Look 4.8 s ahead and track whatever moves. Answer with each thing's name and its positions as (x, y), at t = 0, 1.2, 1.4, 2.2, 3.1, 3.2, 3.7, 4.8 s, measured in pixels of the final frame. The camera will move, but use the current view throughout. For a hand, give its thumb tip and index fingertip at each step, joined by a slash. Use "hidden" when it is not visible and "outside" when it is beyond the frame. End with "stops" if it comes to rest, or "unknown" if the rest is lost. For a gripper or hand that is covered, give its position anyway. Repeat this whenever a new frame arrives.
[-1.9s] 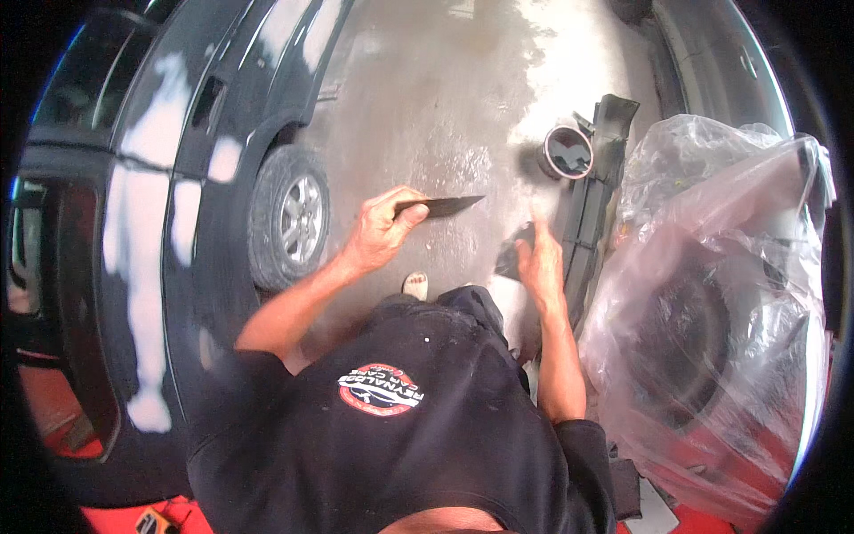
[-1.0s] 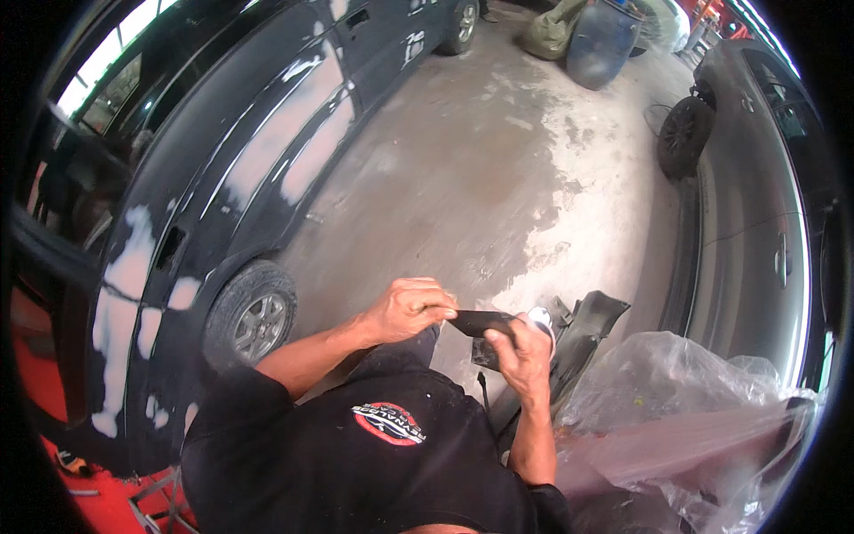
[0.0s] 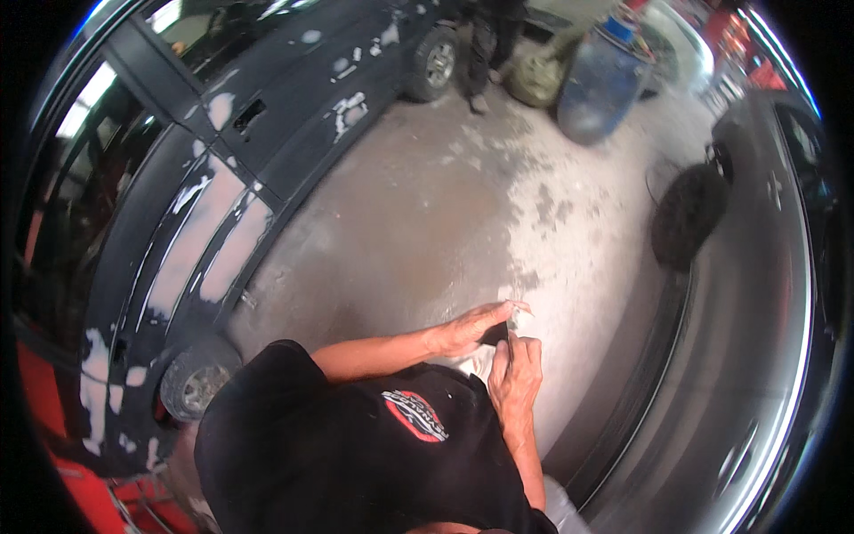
metal putty spreader: (495, 332) (632, 153) (630, 139) (594, 128) (608, 133) (611, 135) (612, 122) (667, 99)
metal putty spreader: (499, 335) (653, 141) (640, 134) (620, 123) (594, 107) (596, 102) (627, 151) (676, 119)
left hand: (509, 303)/(531, 314) (623, 140)/(618, 142) (627, 128)/(632, 128) (597, 122)/(587, 119) (609, 129)/(600, 126) (609, 131)/(602, 133) (607, 123)/(600, 121) (608, 166)/(598, 171)
right hand: (505, 349)/(511, 331) (659, 141)/(656, 140) (643, 138)/(637, 125) (626, 120)/(611, 110) (598, 97)/(591, 100) (598, 85)/(590, 93) (620, 131)/(609, 128) (677, 101)/(677, 109)

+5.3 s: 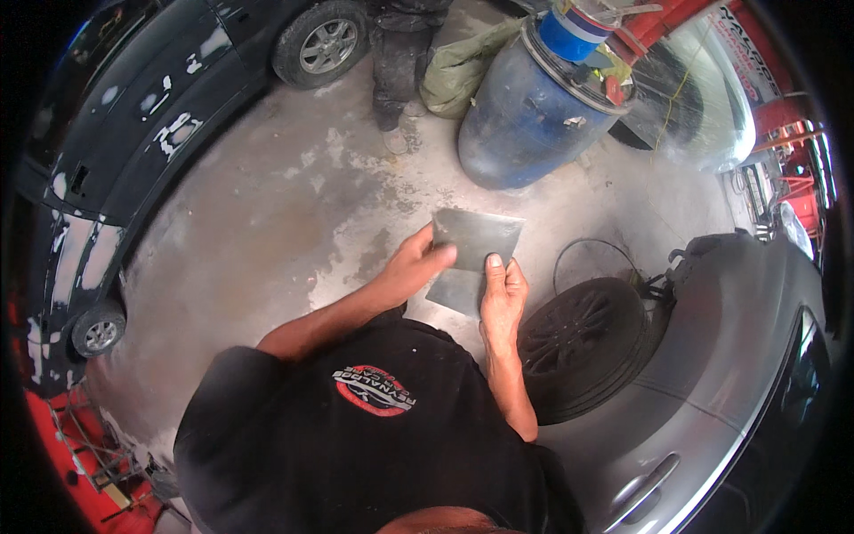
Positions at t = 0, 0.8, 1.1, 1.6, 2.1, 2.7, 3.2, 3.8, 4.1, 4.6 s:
metal putty spreader: (476, 239) (502, 182) (524, 186) (433, 190) (387, 214) (365, 244) (374, 228) (351, 235) (384, 255) (376, 255)
metal putty spreader: (458, 288) (527, 148) (538, 148) (483, 175) (413, 219) (381, 270) (402, 242) (424, 261) (426, 257) (411, 264)
left hand: (451, 244)/(462, 235) (501, 160)/(493, 162) (520, 170)/(510, 163) (425, 194)/(421, 200) (383, 209)/(383, 186) (339, 230)/(340, 210) (384, 234)/(357, 195) (336, 241)/(339, 231) (361, 242)/(358, 234) (366, 268)/(361, 262)
right hand: (493, 258)/(484, 264) (532, 142)/(539, 117) (539, 142)/(536, 109) (494, 170)/(480, 149) (407, 219)/(383, 194) (382, 265)/(355, 231) (383, 229)/(369, 191) (401, 241)/(384, 219) (404, 247)/(403, 236) (394, 258)/(402, 247)

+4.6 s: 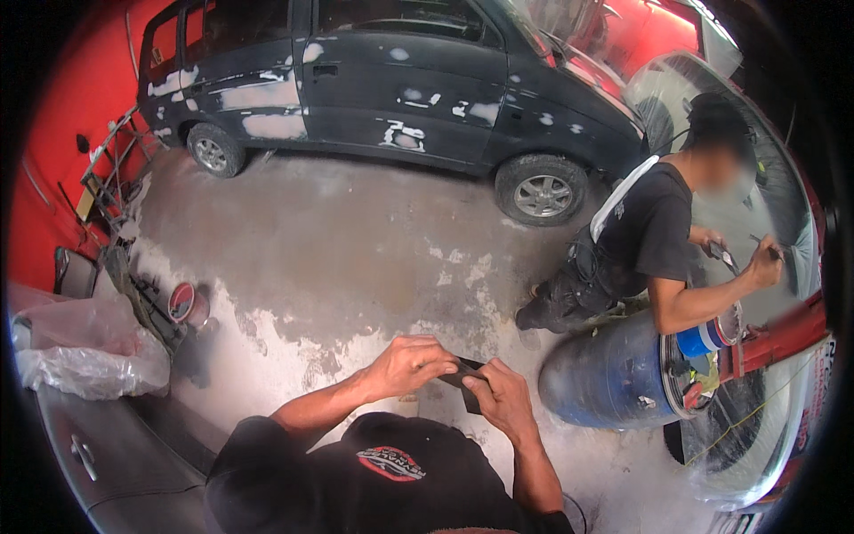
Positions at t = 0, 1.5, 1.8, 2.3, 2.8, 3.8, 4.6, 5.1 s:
metal putty spreader: (463, 367) (468, 335) (462, 354) (470, 340) (460, 351) (584, 401) (625, 364) (626, 333)
metal putty spreader: (474, 392) (479, 344) (496, 318) (485, 340) (494, 339) (583, 403) (624, 366) (626, 336)
left hand: (451, 367)/(452, 361) (470, 337)/(487, 320) (468, 354)/(474, 326) (462, 318)/(483, 310) (465, 359)/(476, 334) (565, 406)/(582, 399) (614, 355)/(612, 357) (622, 326)/(622, 320)
right hand: (470, 380)/(479, 378) (473, 351)/(477, 325) (510, 316)/(512, 299) (483, 338)/(489, 315) (501, 332)/(503, 318) (584, 432)/(582, 421) (640, 379)/(639, 377) (735, 314)/(742, 302)

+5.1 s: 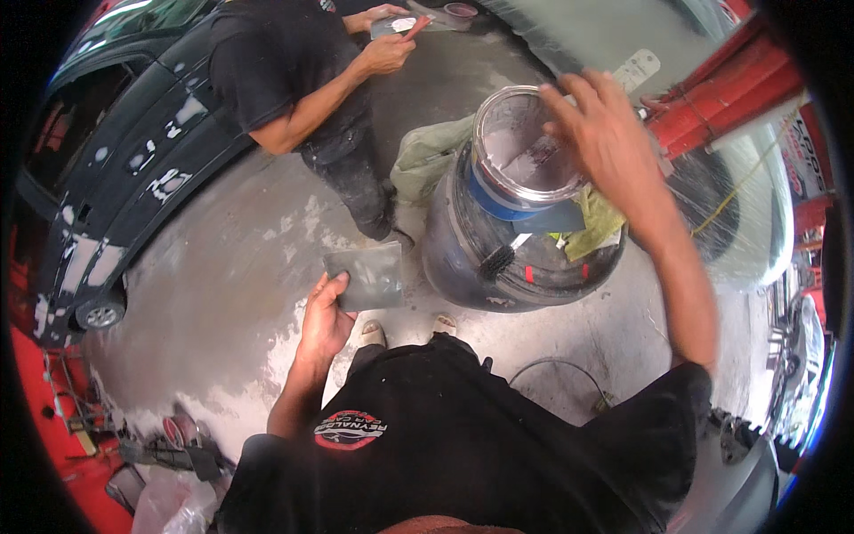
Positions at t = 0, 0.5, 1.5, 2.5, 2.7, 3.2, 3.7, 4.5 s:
metal putty spreader: (364, 276) (401, 300) (400, 278) (438, 204) (460, 186) (486, 201) (438, 257) (468, 264)
metal putty spreader: (366, 280) (411, 307) (413, 291) (452, 244) (472, 230) (493, 247) (442, 298) (469, 300)
long putty-coated mixing stick: (598, 104) (609, 107) (600, 128) (610, 124) (631, 110) (598, 155) (528, 233) (615, 182)
left hand: (343, 279)/(349, 263) (379, 304)/(371, 283) (365, 270)/(367, 256) (407, 196)/(409, 180) (428, 180)/(428, 171) (454, 184)/(458, 182) (401, 241)/(410, 236) (431, 255)/(435, 238)
right hand: (558, 129)/(562, 97) (580, 115)/(598, 102) (571, 135)/(590, 122) (669, 128)/(684, 142) (693, 124)/(706, 141) (683, 164)/(688, 171) (635, 227)/(600, 209) (677, 238)/(668, 205)

